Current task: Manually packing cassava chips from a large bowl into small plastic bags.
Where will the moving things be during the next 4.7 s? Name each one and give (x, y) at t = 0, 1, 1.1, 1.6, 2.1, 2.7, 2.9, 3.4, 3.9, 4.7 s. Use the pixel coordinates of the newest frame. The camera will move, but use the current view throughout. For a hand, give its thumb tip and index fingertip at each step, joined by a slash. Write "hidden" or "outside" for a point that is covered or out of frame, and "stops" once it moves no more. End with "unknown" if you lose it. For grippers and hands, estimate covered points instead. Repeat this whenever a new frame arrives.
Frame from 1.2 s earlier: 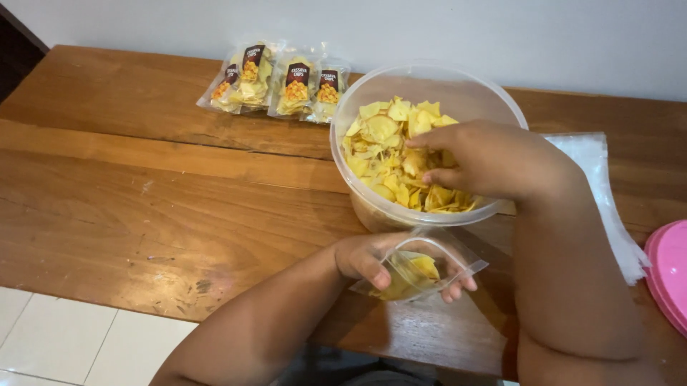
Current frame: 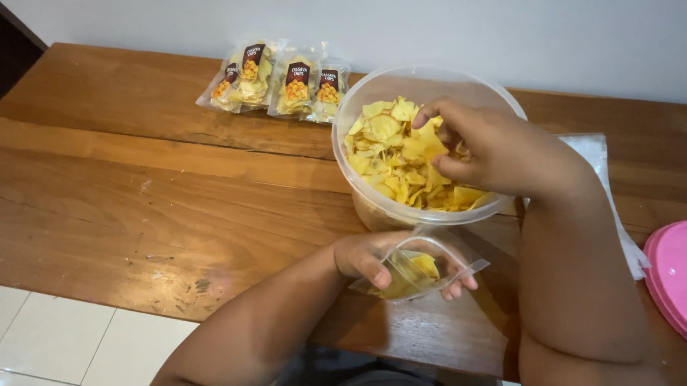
small clear plastic bag with chips: (413, 271) (414, 273) (414, 271) (413, 272) (413, 272) (409, 270) (408, 272) (393, 280) (397, 277) (396, 274)
pinch of yellow cassava chips: hidden (442, 179) (440, 173) (450, 194) (440, 192) (419, 245) hidden hidden hidden hidden
left hand: (384, 282)/(461, 274) (383, 282)/(465, 275) (384, 282)/(464, 276) (381, 283)/(463, 278) (383, 285)/(465, 278) (385, 280)/(465, 265) (384, 277)/(463, 267) (365, 258)/(440, 269) (364, 261)/(431, 260) (372, 262)/(438, 255)
right hand: (445, 164)/(418, 133) (458, 179)/(455, 176) (461, 171)/(454, 168) (455, 193)/(450, 193) (454, 202)/(450, 186) (437, 236)/(434, 238) (437, 248)/(437, 256) (444, 329)/(431, 299) (436, 323)/(397, 255) (441, 337)/(440, 314)

